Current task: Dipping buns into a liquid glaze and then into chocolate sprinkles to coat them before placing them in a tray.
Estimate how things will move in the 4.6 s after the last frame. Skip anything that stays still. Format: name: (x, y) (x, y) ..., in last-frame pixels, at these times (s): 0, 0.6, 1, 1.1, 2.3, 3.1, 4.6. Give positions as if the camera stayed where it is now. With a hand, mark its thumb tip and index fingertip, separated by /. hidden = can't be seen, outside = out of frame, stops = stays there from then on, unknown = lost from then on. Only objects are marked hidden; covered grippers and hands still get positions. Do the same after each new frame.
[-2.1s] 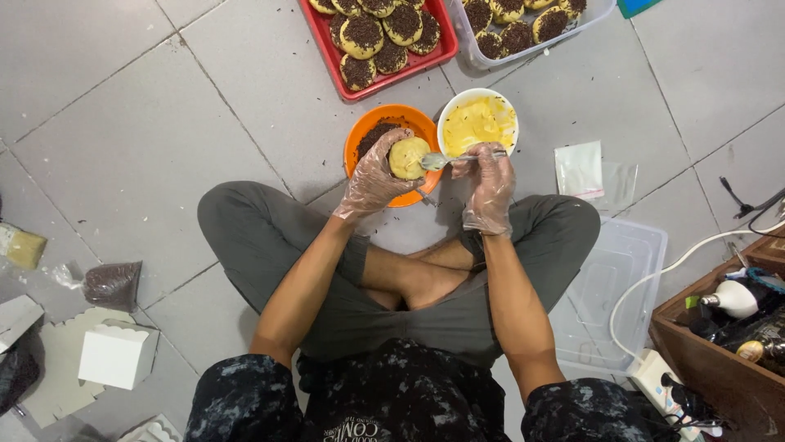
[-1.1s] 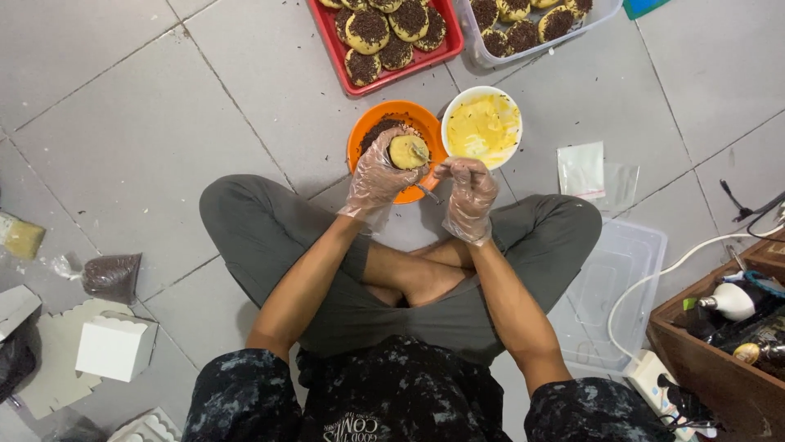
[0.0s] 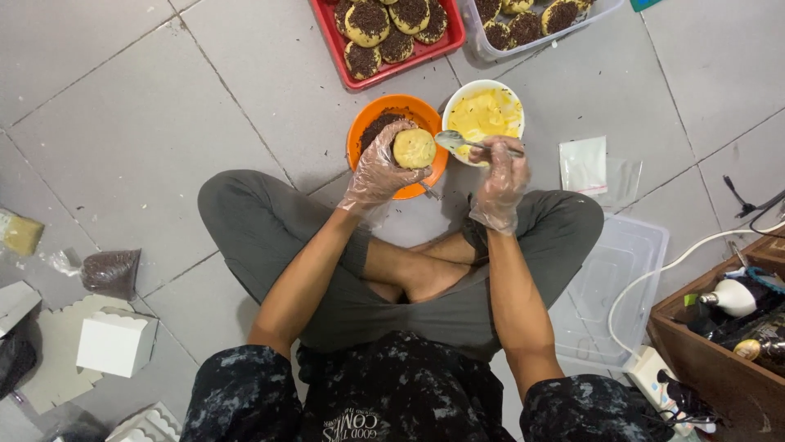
metal glaze spoon: (475, 145) (457, 155) (461, 154) (453, 158) (466, 154) stops
right hand: (500, 147)/(483, 149) (481, 160)/(469, 158) (483, 160)/(467, 157) (473, 163)/(458, 163) (487, 150)/(473, 147) (491, 149)/(475, 151) (497, 147)/(478, 152)

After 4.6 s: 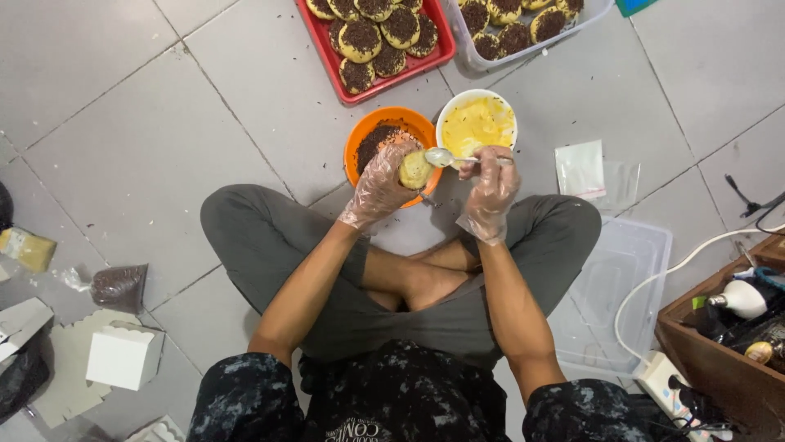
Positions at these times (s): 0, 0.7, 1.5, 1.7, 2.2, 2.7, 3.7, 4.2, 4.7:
metal glaze spoon: (464, 160) (464, 158) (473, 154) (460, 156) (469, 154) (440, 163) (444, 168) (447, 160) (442, 165)
right hand: (490, 151)/(472, 157) (487, 149)/(474, 155) (499, 146)/(490, 150) (481, 146)/(472, 150) (496, 148)/(485, 151) (458, 152)/(447, 158) (441, 153)/(445, 151) (465, 151)/(451, 159) (453, 160)/(443, 161)

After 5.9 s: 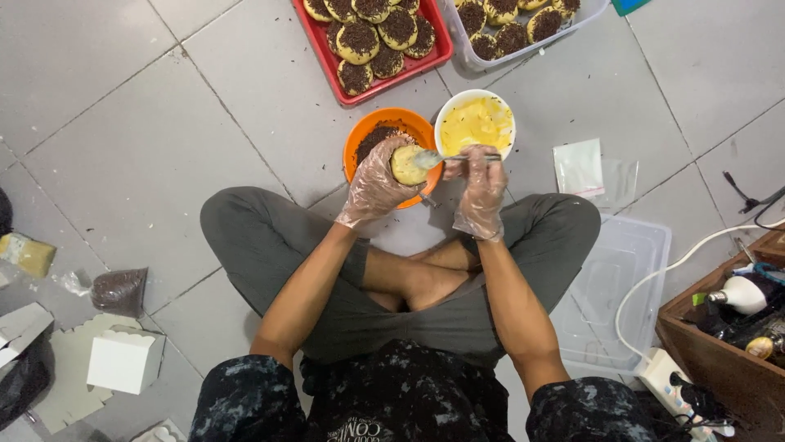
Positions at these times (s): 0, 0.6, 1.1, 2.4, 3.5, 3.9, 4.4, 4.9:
round yellow bun: (408, 165) (407, 161) (402, 155) (402, 154) (399, 151) (400, 149) (402, 150) (408, 159)
metal glaze spoon: (454, 158) (453, 159) (514, 140) (466, 158) (519, 142) (512, 144) (535, 142) (467, 157)
left hand: (430, 176)/(408, 142) (428, 177)/(402, 137) (420, 174)/(395, 135) (422, 177)/(397, 136) (423, 175)/(394, 133) (421, 174)/(394, 131) (424, 172)/(395, 132) (425, 180)/(402, 139)
right hand: (475, 147)/(459, 151) (474, 148)/(458, 154) (538, 137)/(525, 138) (490, 148)/(474, 155) (541, 142)/(530, 141) (521, 142)/(513, 142) (539, 145)/(534, 140) (489, 150)/(479, 151)

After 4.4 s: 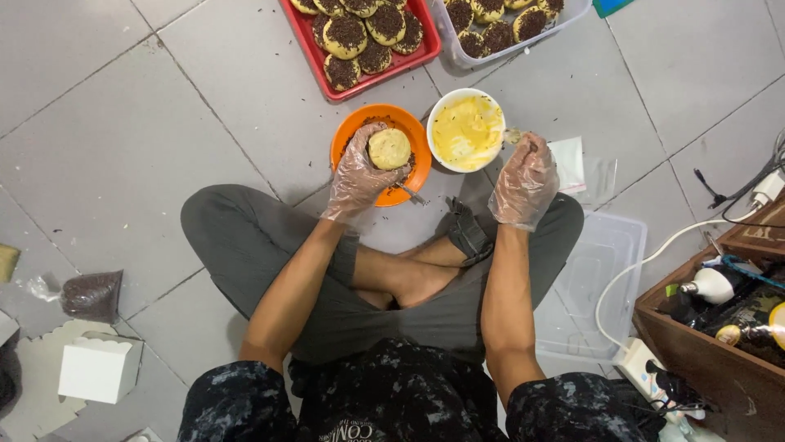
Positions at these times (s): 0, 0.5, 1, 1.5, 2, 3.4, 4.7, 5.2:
round yellow bun: (389, 149) (395, 157) (395, 158) (394, 161) (396, 163) (397, 164) (372, 145) (356, 132)
metal glaze spoon: (520, 140) (454, 155) (438, 163) (451, 162) (453, 167) (443, 172) (473, 153) (470, 153)
left hand: (412, 171)/(382, 130) (413, 178)/(389, 137) (416, 180)/(392, 136) (412, 187)/(391, 141) (412, 188)/(394, 143) (416, 192)/(397, 143) (395, 172)/(370, 121) (382, 157)/(350, 111)
right hand: (524, 143)/(520, 139) (475, 149)/(466, 150) (454, 157)/(443, 163) (471, 152)/(454, 157) (470, 159)/(451, 166) (459, 166)/(445, 174) (499, 146)/(483, 148) (492, 146)/(481, 147)

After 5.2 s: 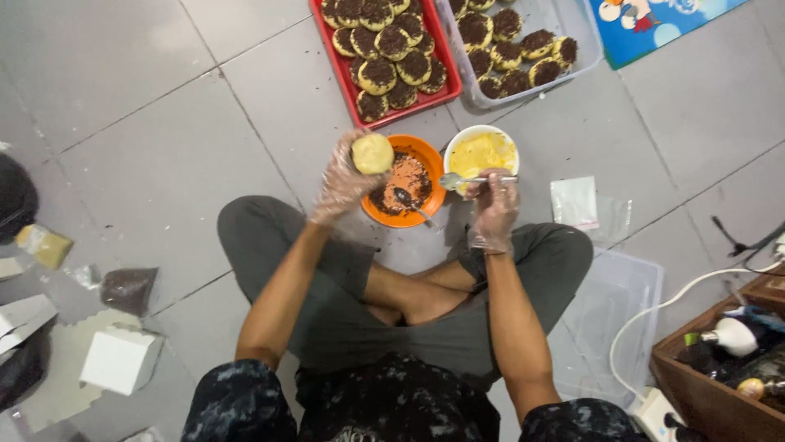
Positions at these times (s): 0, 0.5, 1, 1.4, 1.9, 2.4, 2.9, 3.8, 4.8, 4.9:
round yellow bun: (372, 153) (413, 189) (420, 192) (419, 190) (422, 191) (428, 198) (425, 195) (366, 161) (350, 157) (351, 157)
metal glaze spoon: (476, 179) (459, 184) (445, 193) (445, 193) (463, 183) (471, 187) (492, 173) stops
metal sprinkle spoon: (415, 206) (415, 206) (415, 206) (415, 206) (415, 206) (415, 206) (415, 206) (415, 206) (387, 177) (383, 167)
left hand: (394, 177)/(368, 135) (435, 211)/(416, 170) (435, 207)/(419, 168) (437, 208)/(418, 167) (436, 218)/(419, 172) (438, 223)/(424, 177) (437, 220)/(423, 175) (387, 176)/(360, 139) (371, 174)/(338, 136) (372, 174)/(338, 135)
right hand: (497, 174)/(486, 175) (474, 177)/(464, 180) (458, 185)/(445, 191) (458, 185)/(446, 191) (484, 174)/(471, 179) (489, 177)/(479, 182) (511, 167)/(502, 170) (445, 187)/(452, 179) (418, 170)/(421, 183) (412, 171)/(415, 186)

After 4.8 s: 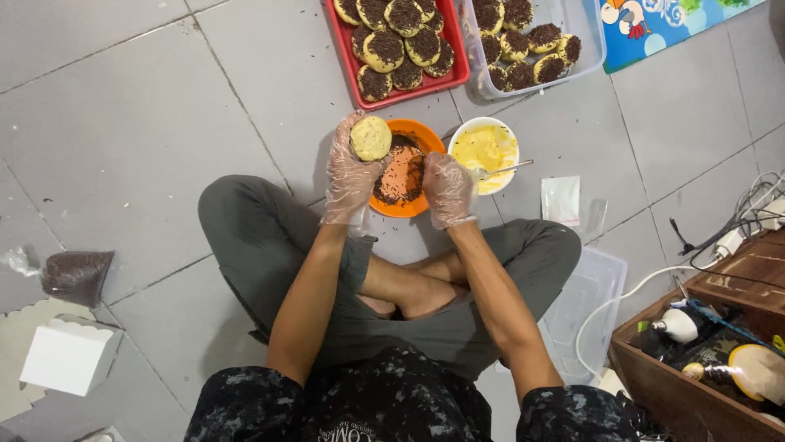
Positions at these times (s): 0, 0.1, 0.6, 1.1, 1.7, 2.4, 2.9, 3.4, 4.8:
round yellow bun: (370, 138) (372, 138) (374, 136) (375, 136) (376, 136) (387, 156) (390, 166) (402, 170) (409, 164)
metal sprinkle spoon: (417, 166) (417, 156) (411, 171) (405, 185) (415, 154) (430, 191) (416, 207) (445, 188) (465, 168)
left hand: (391, 159)/(359, 113) (392, 159)/(360, 112) (395, 157)/(363, 109) (395, 155)/(365, 109) (396, 157)/(366, 110) (374, 172)/(383, 134) (396, 169)/(388, 145) (407, 188)/(406, 150) (413, 185)/(414, 141)
right hand: (434, 158)/(435, 173) (428, 159)/(429, 175) (439, 182)/(435, 192) (433, 183)/(426, 194) (435, 158)/(434, 170) (446, 200)/(444, 198) (425, 209)/(424, 212) (456, 199)/(458, 197) (475, 184)/(477, 183)

